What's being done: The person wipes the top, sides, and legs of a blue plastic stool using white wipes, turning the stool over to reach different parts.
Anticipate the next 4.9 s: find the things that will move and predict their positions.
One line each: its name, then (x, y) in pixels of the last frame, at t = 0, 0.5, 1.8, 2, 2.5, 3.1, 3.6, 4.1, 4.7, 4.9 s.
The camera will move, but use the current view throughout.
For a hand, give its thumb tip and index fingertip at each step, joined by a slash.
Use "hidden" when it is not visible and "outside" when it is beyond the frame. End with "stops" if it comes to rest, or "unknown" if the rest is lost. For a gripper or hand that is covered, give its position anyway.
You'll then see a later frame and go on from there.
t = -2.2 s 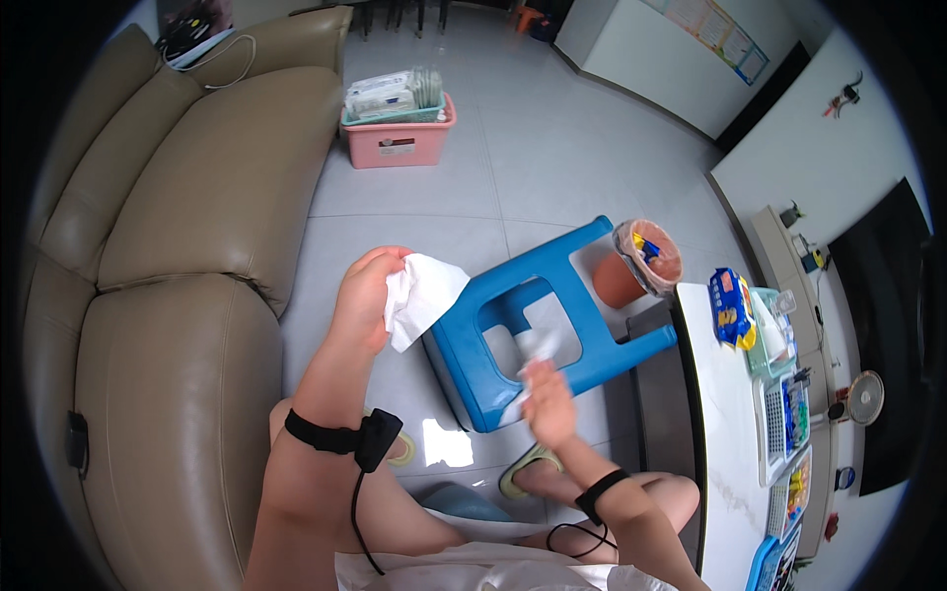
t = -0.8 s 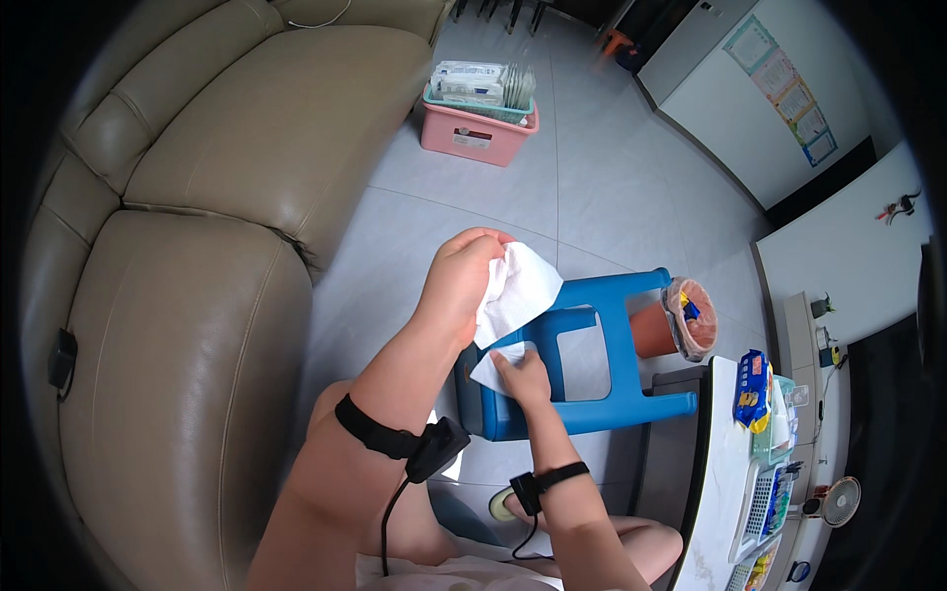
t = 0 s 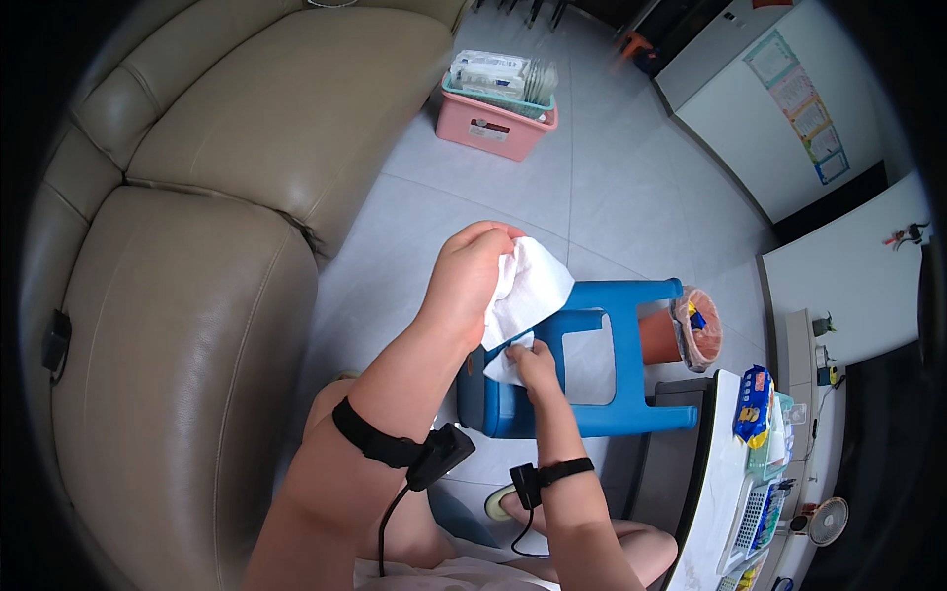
blue plastic stool: (570, 358) (570, 358) (573, 361) (561, 369) (526, 361) (519, 355) (539, 358) (526, 365) (529, 377) (528, 378)
white wipe: (525, 290) (533, 293) (500, 388) (484, 371) hidden hidden (419, 335) (421, 329) (425, 326) (428, 325)
white wipe: (505, 363) (502, 371) (614, 478) (612, 459) (592, 376) (576, 348) (483, 297) (608, 280) (629, 289) (631, 291)
left hand: (506, 244)/(524, 237) (516, 247)/(534, 240) (564, 429)/(541, 410) (572, 380)/(535, 383) (475, 311)/(463, 335) (447, 321)/(438, 330) (467, 350)/(457, 358) (467, 355)/(455, 363) stops
right hand: (509, 348)/(516, 344) (504, 357)/(523, 359) (634, 477)/(616, 481) (630, 464)/(616, 465) (604, 374)/(609, 374) (588, 348)/(593, 352) (456, 332)/(458, 301) (603, 256)/(610, 271) (629, 270)/(633, 286) (633, 276)/(634, 287)

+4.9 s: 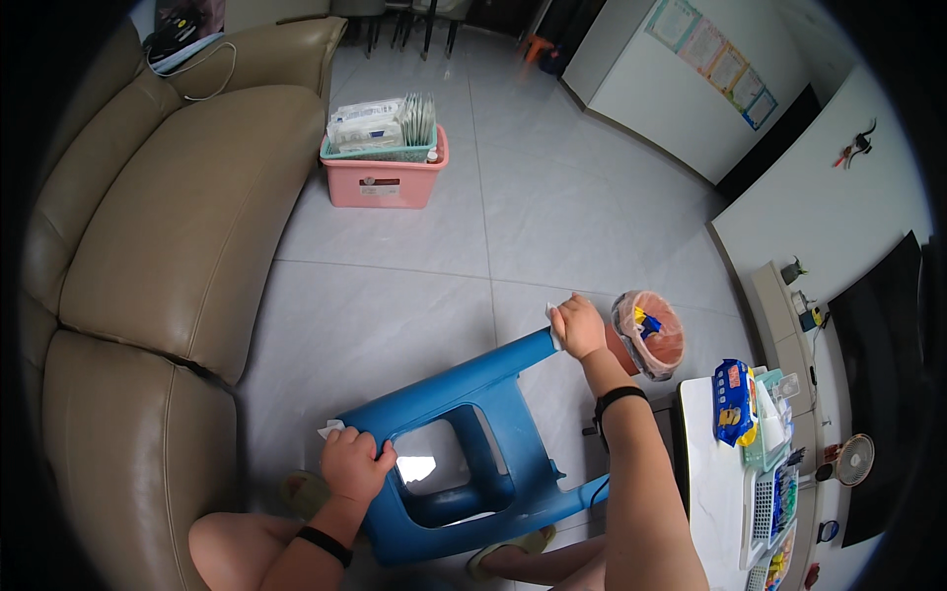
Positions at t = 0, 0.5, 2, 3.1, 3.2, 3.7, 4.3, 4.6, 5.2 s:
blue plastic stool: (462, 448) (469, 449) (481, 447) (461, 455) (458, 459) (488, 448) (487, 438) (492, 443) (498, 438)
white wipe: (330, 428) (331, 427) (327, 421) (381, 515) (377, 516) (389, 504) (371, 498) (372, 497) (385, 494)
white wipe: (555, 325) (574, 338) (425, 368) (447, 381) (445, 380) (400, 412) (449, 387) (490, 373) (423, 422)
left hand: (385, 447)/(368, 460) (388, 444)/(369, 458) (375, 437)/(360, 450) (441, 538)/(426, 534) (436, 537)/(424, 535) (425, 520)/(429, 517) (426, 531)/(416, 515) stops
right hand: (551, 310)/(558, 319) (562, 354)/(573, 340) (394, 397)/(399, 389) (445, 396)/(436, 374) (441, 394)/(433, 372) (421, 428)/(411, 398) (461, 402)/(469, 375) (475, 383)/(492, 361) (424, 447)/(417, 420)

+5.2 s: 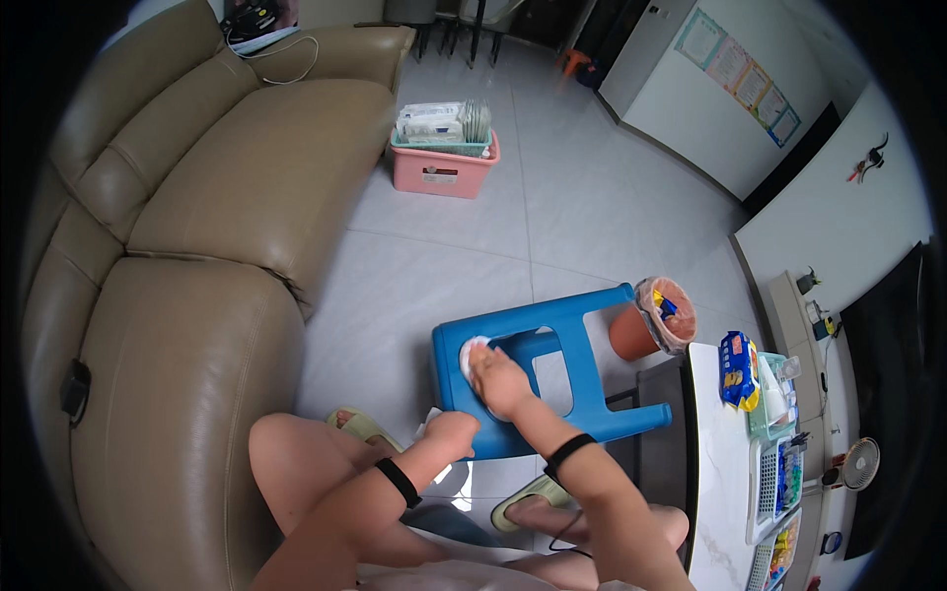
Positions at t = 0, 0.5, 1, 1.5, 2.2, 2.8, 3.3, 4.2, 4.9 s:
white wipe: (472, 355) (514, 326) (501, 330) (498, 332) (498, 338) (502, 324) (548, 323) (546, 346) (569, 352)
right hand: (472, 375)/(467, 354) (505, 342)/(510, 321) (493, 348)/(497, 325) (497, 361)/(490, 335) (509, 363)/(496, 337) (485, 345)/(489, 324) (534, 347)/(538, 319) (569, 333)/(575, 324) (586, 353)/(608, 350)

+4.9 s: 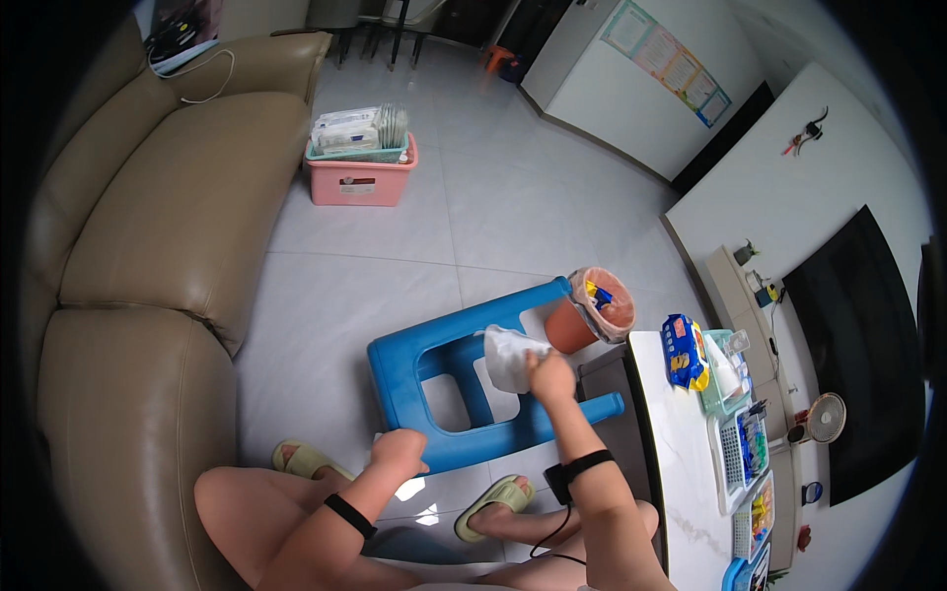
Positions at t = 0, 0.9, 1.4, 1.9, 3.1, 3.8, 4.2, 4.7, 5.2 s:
blue plastic stool: (476, 380) (479, 381) (479, 377) (471, 373) (479, 362) (480, 363) (482, 363) (471, 357) (476, 356)
white wipe: (511, 358) (506, 357) (504, 334) (528, 373) (534, 367) (506, 390) (464, 370) (425, 403) (413, 364)
left hand: (423, 472)/(413, 457) (423, 476)/(407, 463) (427, 473)/(416, 461) (429, 470)/(416, 460) (448, 461)/(435, 451) (451, 462)/(438, 452) (450, 459)/(437, 449) (450, 457)/(440, 449) (457, 455)/(447, 448)
right hand: (528, 356)/(552, 351) (526, 329)/(524, 349) (518, 313)/(518, 331) (512, 379)/(532, 352) (530, 379)/(541, 357) (502, 389)/(521, 383) (466, 370)/(463, 382) (429, 384)/(443, 402) (423, 352)/(433, 377)

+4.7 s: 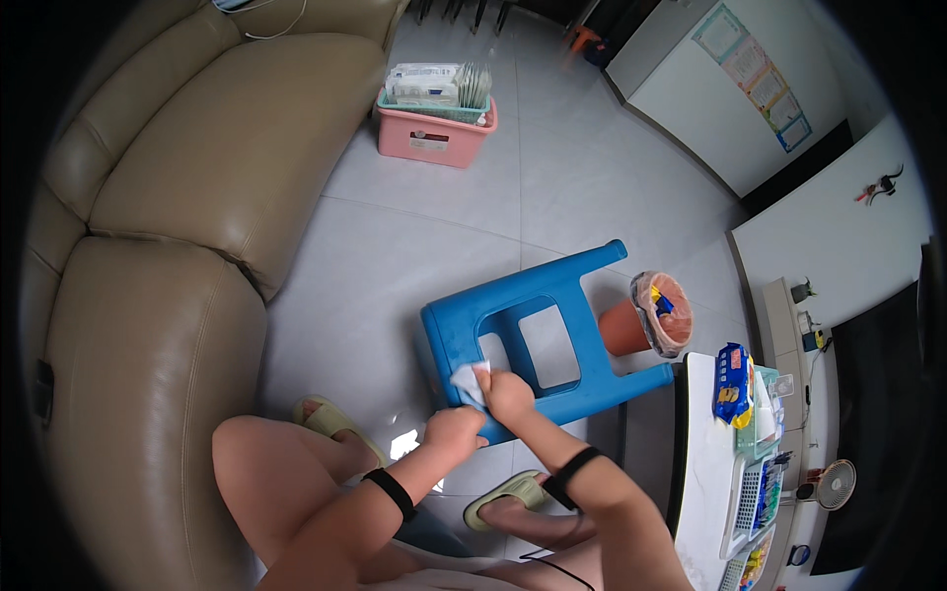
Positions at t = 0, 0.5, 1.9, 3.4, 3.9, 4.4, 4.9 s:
blue plastic stool: (528, 344) (534, 345) (542, 350) (546, 350) stops
white wipe: (469, 383) (465, 340) (486, 353) (564, 383) (654, 354) (636, 361) (638, 363)
left hand: (483, 445)/(474, 434) (490, 445)/(482, 435) (453, 346)/(436, 313) (524, 407)/(510, 404) (526, 414)/(509, 410) stops
right hand: (479, 365)/(488, 385) (479, 330)/(483, 357) (463, 387)/(465, 354) (541, 397)/(567, 379) (631, 355)/(655, 349) (616, 367)/(641, 362) (617, 365)/(644, 363)

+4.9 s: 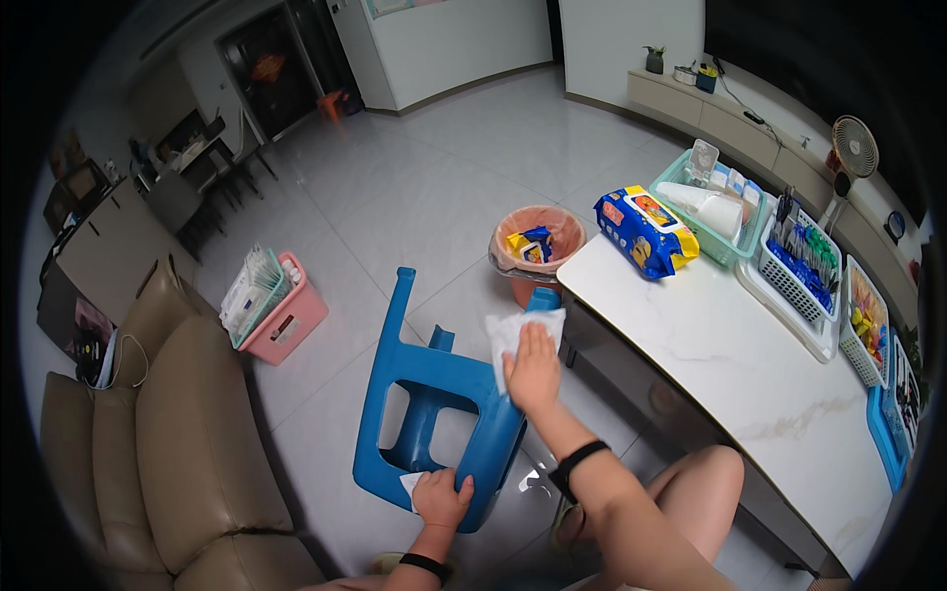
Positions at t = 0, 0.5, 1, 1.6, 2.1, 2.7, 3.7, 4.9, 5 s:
blue plastic stool: (441, 409) (439, 409) (432, 412) (440, 407) (417, 414) (416, 414) (408, 415) (442, 446) (438, 447)
white wipe: (411, 486) (410, 487) (406, 488) (408, 486) (380, 493) (381, 492) (375, 493) hidden hidden
white wipe: (522, 334) (522, 333) (516, 347) (523, 299) (504, 315) (530, 298) (482, 388) (495, 370) (492, 366)
left hand: (470, 477)/(454, 477) (470, 478)/(452, 479) (468, 480)/(448, 478) (467, 475)/(450, 477) (430, 483)/(423, 494) (442, 487)/(422, 498) (437, 485)/(416, 498) (366, 478)/(382, 496) (364, 477)/(380, 494)
right hand: (506, 358)/(527, 328) (504, 361)/(525, 330) (495, 369)/(519, 338) (508, 321)/(520, 294) (501, 318)/(504, 297) (533, 314)/(537, 304) (472, 401)/(502, 380) (522, 337)/(490, 335) (513, 334)/(487, 335)

